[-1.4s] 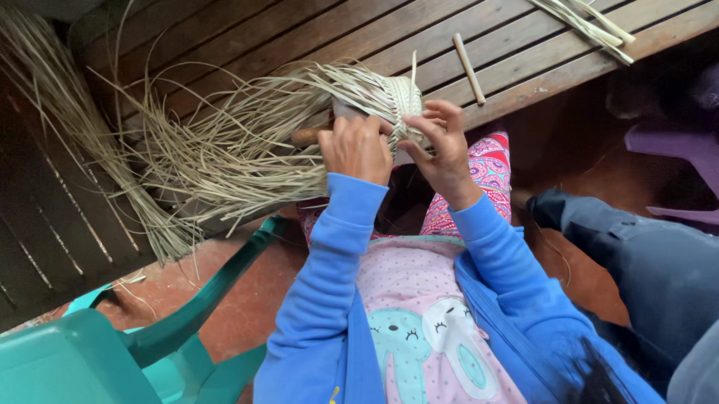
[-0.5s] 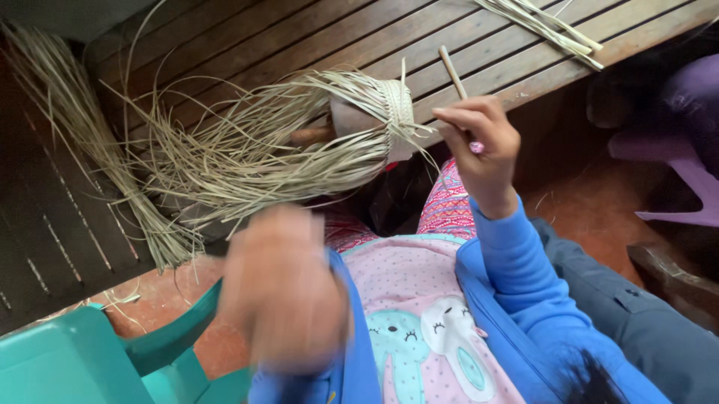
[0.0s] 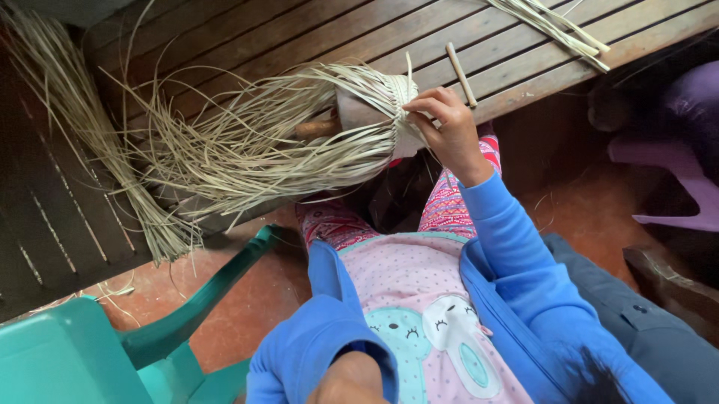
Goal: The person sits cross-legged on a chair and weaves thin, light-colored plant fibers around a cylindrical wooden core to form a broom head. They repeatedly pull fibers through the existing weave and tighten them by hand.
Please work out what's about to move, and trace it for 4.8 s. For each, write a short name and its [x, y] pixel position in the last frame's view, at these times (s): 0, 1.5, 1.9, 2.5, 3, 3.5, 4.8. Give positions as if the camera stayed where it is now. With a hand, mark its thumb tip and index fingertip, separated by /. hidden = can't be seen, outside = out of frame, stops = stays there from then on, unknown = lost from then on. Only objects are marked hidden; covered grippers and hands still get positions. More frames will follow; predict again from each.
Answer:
right hand: [406, 114]/[405, 108] [400, 160]/[392, 152] [397, 101]/[397, 95] [367, 96]/[367, 94] [385, 91]/[393, 86] [408, 121]/[403, 108] [408, 118]/[403, 121]

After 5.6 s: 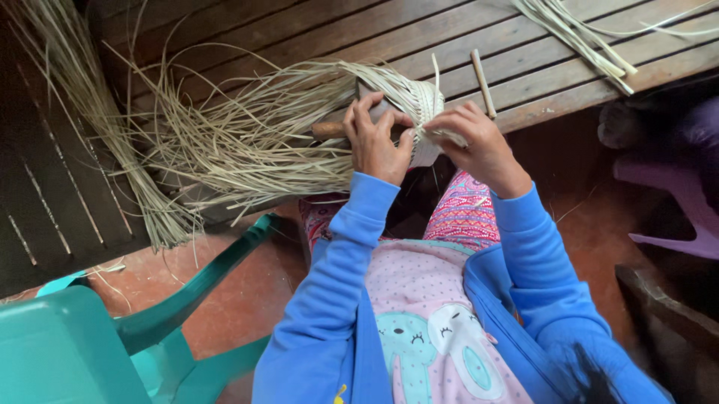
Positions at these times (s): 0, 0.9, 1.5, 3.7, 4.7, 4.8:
left hand: [411, 133]/[403, 126] [373, 159]/[363, 155] [398, 148]/[384, 146] [447, 362]/[451, 336] [417, 129]/[407, 122] [418, 130]/[407, 121]
right hand: [433, 142]/[424, 128] [423, 140]/[410, 135] [425, 142]/[411, 131] [440, 136]/[440, 121] [435, 122]/[428, 122] [431, 119]/[429, 117]

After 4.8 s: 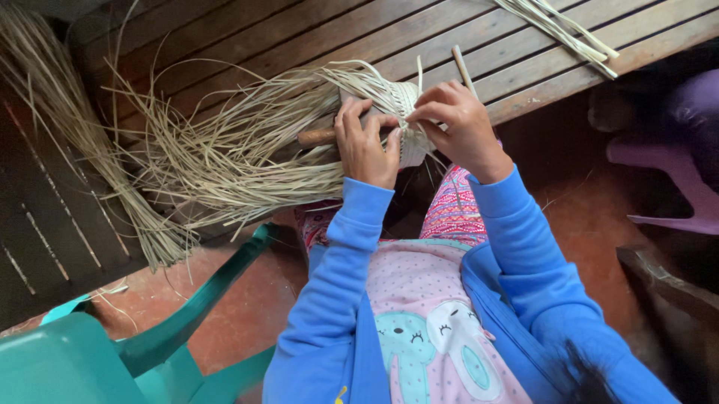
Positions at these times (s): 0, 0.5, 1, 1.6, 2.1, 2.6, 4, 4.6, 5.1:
left hand: [402, 132]/[390, 125] [399, 135]/[381, 118] [402, 133]/[379, 118] [399, 135]/[373, 115] [398, 133]/[366, 112] [397, 130]/[362, 106] [403, 130]/[355, 95] [405, 125]/[360, 93] [404, 127]/[372, 94]
right hand: [413, 121]/[410, 119] [413, 143]/[408, 148] [419, 146]/[414, 152] [382, 101]/[382, 107] [402, 99]/[400, 93] [390, 113]/[390, 109] [421, 147]/[422, 138] [446, 168]/[450, 171] [524, 194]/[581, 174]

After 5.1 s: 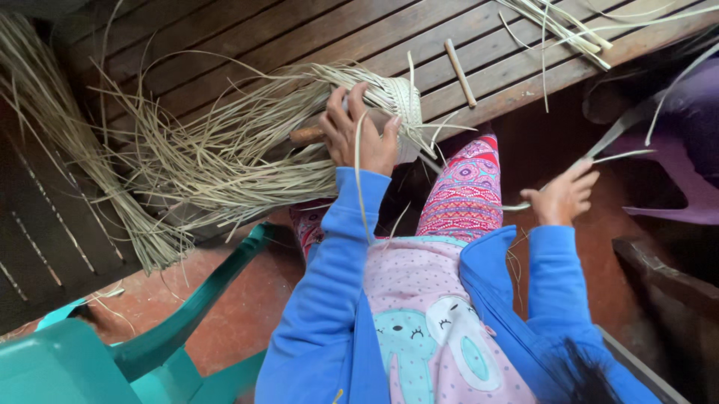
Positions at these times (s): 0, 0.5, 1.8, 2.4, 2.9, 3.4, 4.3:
left hand: [398, 121]/[364, 88] [387, 100]/[380, 92] [358, 162]/[349, 159] [227, 176]/[215, 168] [397, 124]/[385, 125] [391, 131]/[385, 128] [392, 128]/[372, 110]
right hand: [520, 187]/[576, 166] [402, 134]/[403, 131] [419, 135]/[406, 134] [420, 134]/[414, 136] [420, 142]/[432, 141] [403, 134]/[405, 136] [400, 131]/[407, 134]

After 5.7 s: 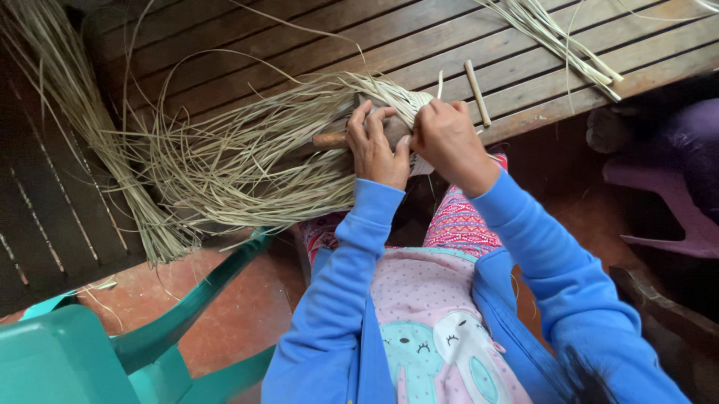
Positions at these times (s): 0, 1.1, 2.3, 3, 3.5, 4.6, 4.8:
left hand: [410, 140]/[392, 113] [412, 127]/[391, 125] [418, 138]/[398, 132] [406, 141]/[395, 124] [405, 104]/[402, 109] [414, 140]/[408, 138] [406, 135]/[403, 133]
right hand: [418, 133]/[423, 125] [412, 138]/[422, 128] [346, 297]/[356, 303] [427, 155]/[434, 147] [433, 144]/[438, 141] [423, 124]/[427, 114] [404, 101]/[407, 90]

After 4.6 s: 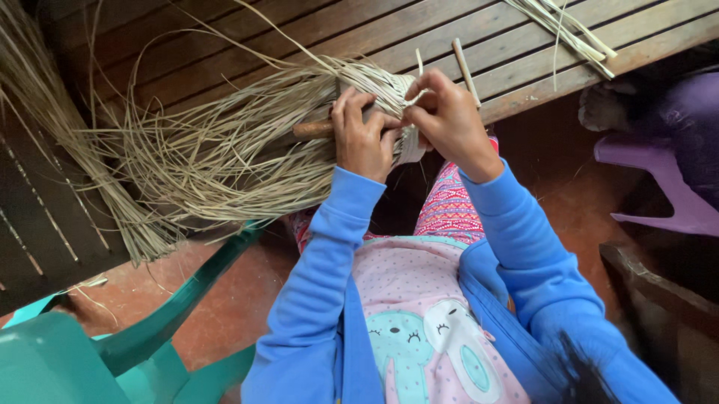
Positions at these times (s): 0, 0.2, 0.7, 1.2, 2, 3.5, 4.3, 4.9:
left hand: [399, 128]/[392, 127] [391, 123]/[387, 121] [398, 128]/[383, 122] [395, 120]/[385, 118] [384, 110]/[375, 105] [391, 123]/[374, 116] [396, 132]/[377, 124] [394, 127]/[379, 113]
right hand: [408, 112]/[411, 101] [383, 89]/[385, 78] [403, 119]/[403, 110] [399, 126]/[406, 114] [401, 124]/[408, 116] [375, 99]/[372, 92] [406, 112]/[409, 107] [418, 153]/[403, 129]

